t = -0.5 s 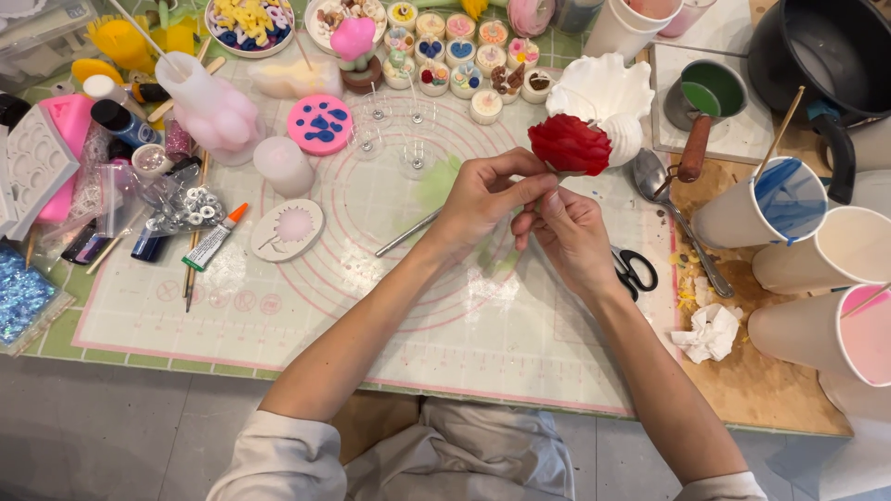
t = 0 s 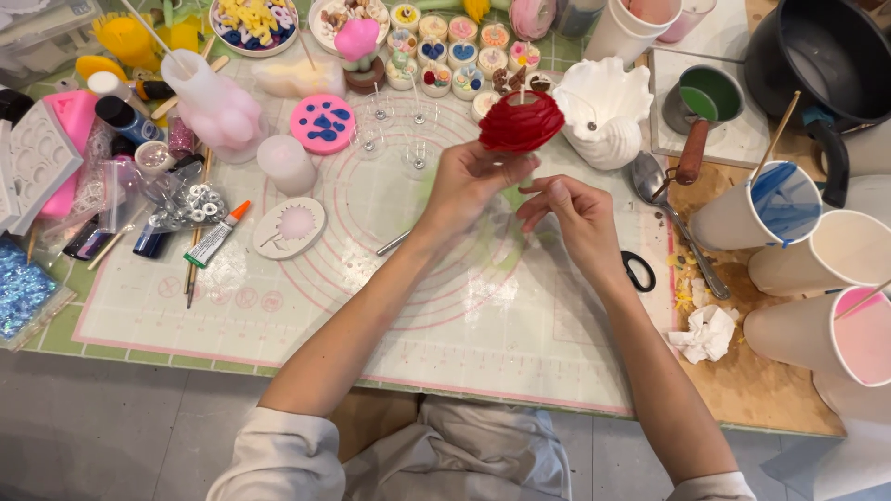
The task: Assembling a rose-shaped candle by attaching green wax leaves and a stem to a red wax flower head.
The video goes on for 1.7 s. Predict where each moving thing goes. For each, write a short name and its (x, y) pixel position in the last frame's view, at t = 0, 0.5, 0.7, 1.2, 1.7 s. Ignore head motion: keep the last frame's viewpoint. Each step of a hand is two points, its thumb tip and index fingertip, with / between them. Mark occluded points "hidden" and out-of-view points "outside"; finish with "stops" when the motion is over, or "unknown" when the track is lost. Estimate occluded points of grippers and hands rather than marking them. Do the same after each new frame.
red wax rose on a stem: (521, 122) (525, 161) (512, 167) (539, 187) (558, 203)
left hand: (528, 165)/(535, 151) (505, 184)/(501, 163) (494, 189)/(501, 168) (528, 225)/(548, 222) (532, 219)/(544, 220)
right hand: (553, 180)/(525, 189) (560, 209)/(539, 211) (571, 212)/(550, 211) (539, 242)/(538, 205) (545, 231)/(543, 220)

